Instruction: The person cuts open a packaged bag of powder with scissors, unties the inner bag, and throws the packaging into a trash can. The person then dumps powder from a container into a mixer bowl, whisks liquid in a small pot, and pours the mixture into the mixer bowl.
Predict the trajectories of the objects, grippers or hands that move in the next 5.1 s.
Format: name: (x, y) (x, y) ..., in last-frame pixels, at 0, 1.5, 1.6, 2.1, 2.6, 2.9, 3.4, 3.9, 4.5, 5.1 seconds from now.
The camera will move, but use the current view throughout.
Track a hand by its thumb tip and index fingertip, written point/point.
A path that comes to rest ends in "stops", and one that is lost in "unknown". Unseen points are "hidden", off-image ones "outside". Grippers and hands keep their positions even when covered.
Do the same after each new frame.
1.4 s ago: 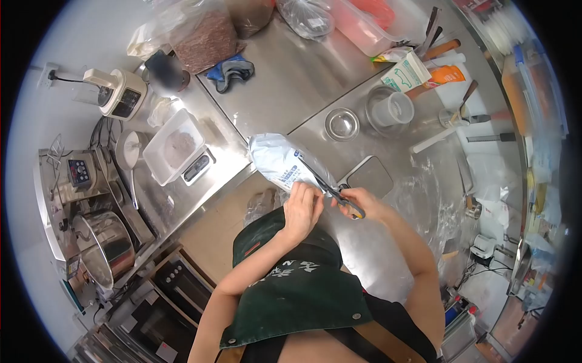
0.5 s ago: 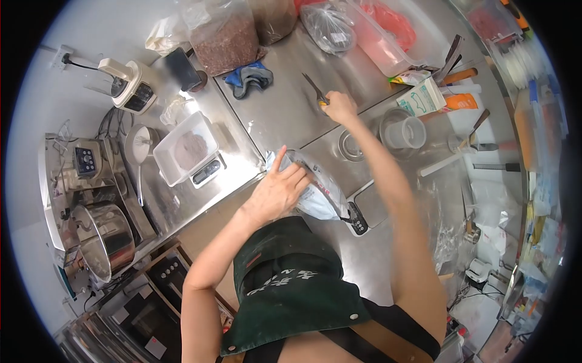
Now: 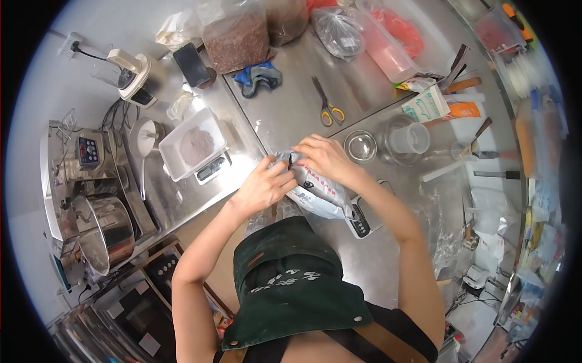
pale blue plastic outer packaging: (314, 201) (320, 211) (330, 211) (301, 154) (313, 149) (308, 151) (298, 168) (287, 185) stops
left hand: (286, 188)/(289, 184) (295, 217)/(298, 213) (295, 215)/(296, 210) (287, 157)/(287, 161) (301, 149)/(297, 144) (297, 158)/(300, 156) (299, 171)/(297, 147) (302, 161)/(307, 141) (295, 139)/(291, 139) (248, 115)/(254, 110)
right hand: (302, 159)/(302, 153) (335, 189)/(338, 183) (340, 183)/(342, 177) (331, 167)/(332, 170) (344, 172)/(348, 174) (333, 178)/(337, 172) (321, 186)/(322, 174) (344, 199)/(361, 185) (384, 217)/(386, 214) (386, 220)/(388, 214)

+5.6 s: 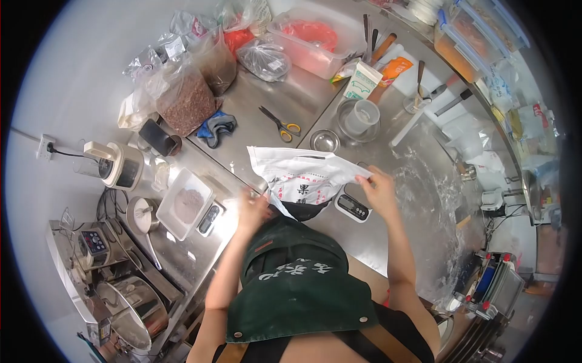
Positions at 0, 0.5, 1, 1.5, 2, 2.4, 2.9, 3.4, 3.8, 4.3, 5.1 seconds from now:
yellow-handled scissors: (281, 125) (281, 125) (281, 125) (281, 125) (280, 125) (308, 203) (297, 218) (293, 217) (293, 219) (293, 222) (290, 223)
white and black printed powder bag: (303, 181) (321, 193) (303, 200) (310, 191) (307, 196) (306, 197) (316, 198) stops
pale blue plastic outer packaging: (278, 204) (269, 181) hidden hidden hidden (269, 188) stops
left hand: (266, 196)/(252, 186) (301, 170)/(301, 158) (267, 195)/(267, 203) (262, 181)/(265, 182) (259, 182)/(263, 183) (262, 184)/(265, 184) (260, 186)/(263, 187) (260, 191)/(262, 190) stops
right hand: (359, 179)/(364, 177) (286, 215)/(284, 215) (284, 174)/(291, 165) (282, 147)/(286, 151) (289, 134)/(289, 126) (307, 218)/(298, 211) (298, 242)/(303, 232) (293, 240)/(299, 232) (292, 241)/(299, 234) (292, 243)/(297, 237) (287, 246)/(296, 241)

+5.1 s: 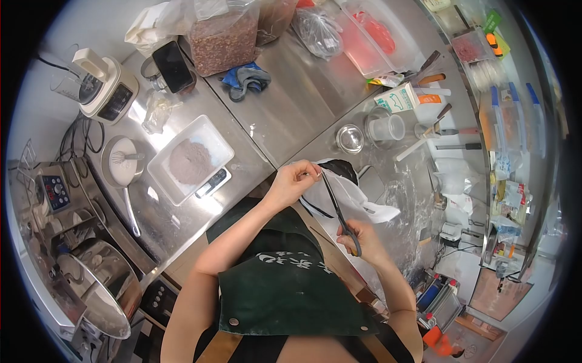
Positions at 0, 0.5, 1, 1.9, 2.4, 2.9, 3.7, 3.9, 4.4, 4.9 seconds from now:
yellow-handled scissors: (342, 220) (360, 206) (306, 103) stops
white and black printed powder bag: (347, 196) (331, 189) (331, 189) (321, 211) (321, 210) (329, 197) (329, 195) (330, 193) (339, 191) (340, 194)
left hand: (314, 178)/(316, 179) (296, 141)/(298, 142) (277, 142)/(280, 141) (311, 186)/(313, 188) (311, 180)/(312, 185) (305, 177)/(307, 182) (301, 182)/(296, 182) (310, 176)/(304, 173) (324, 179)/(322, 179) (326, 177)/(324, 180)
right hand: (334, 241)/(340, 237) (365, 228)/(364, 209) (311, 114)/(318, 107) (326, 199)/(327, 189) (321, 196)/(323, 189) (333, 179)/(334, 177) (330, 180)/(328, 182) (330, 175)/(327, 179) (338, 164)/(334, 164) (329, 169)/(327, 163)

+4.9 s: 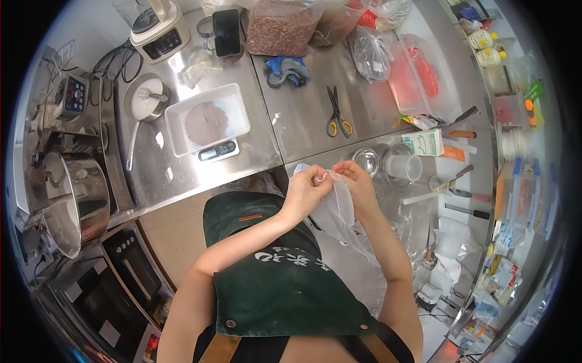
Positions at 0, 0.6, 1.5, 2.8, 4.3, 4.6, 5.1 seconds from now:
white and black printed powder bag: (336, 209) (338, 209) (330, 208) (318, 208) (317, 218) stops
left hand: (329, 181)/(326, 183) (323, 189)/(321, 188) (320, 190)/(316, 192) (312, 201)/(309, 198) (310, 198)/(310, 199) stops
right hand: (335, 174)/(335, 168) (343, 193)/(349, 187) (339, 196)/(343, 195) (326, 210)/(325, 206) (320, 203)/(323, 200) stops

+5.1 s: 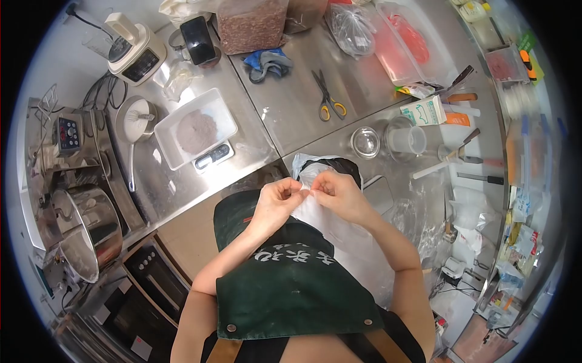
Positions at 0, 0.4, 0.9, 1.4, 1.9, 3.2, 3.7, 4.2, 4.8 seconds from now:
white and black printed powder bag: (320, 211) (321, 211) (322, 208) (331, 198) (335, 200) (340, 200) (338, 203) stops
left hand: (305, 192)/(304, 195) (306, 191)/(306, 195) (306, 188)/(304, 193) (307, 178)/(311, 177) (325, 173)/(323, 171) (322, 175)/(317, 172) (313, 188)/(311, 187) stops
right hand: (314, 193)/(317, 190) (318, 187)/(319, 187) (322, 183)/(320, 183) (341, 152)/(339, 156) (337, 155)/(334, 159) (347, 168)/(346, 172) (339, 172)/(351, 178) (339, 186)/(345, 188) (342, 186)/(345, 186)

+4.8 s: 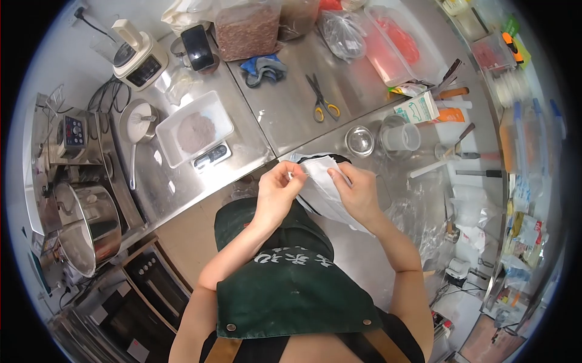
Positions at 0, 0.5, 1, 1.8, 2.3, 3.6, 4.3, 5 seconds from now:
white and black printed powder bag: (324, 191) (325, 174) (317, 201) (318, 203) (317, 201) (319, 199) (327, 198) (329, 196)
left hand: (303, 174)/(302, 177) (279, 168)/(300, 187) (297, 190)/(298, 188) (298, 191)/(300, 187) (298, 191)/(299, 186) (299, 191)/(299, 185) (309, 172)/(307, 164) (313, 174)/(307, 172)
right hand: (331, 172)/(335, 173) (314, 197)/(315, 189) (310, 185)/(312, 180) (314, 184)/(317, 179) (314, 182)/(317, 179) (310, 179)/(316, 177) (331, 154)/(325, 153) (336, 145)/(333, 142)

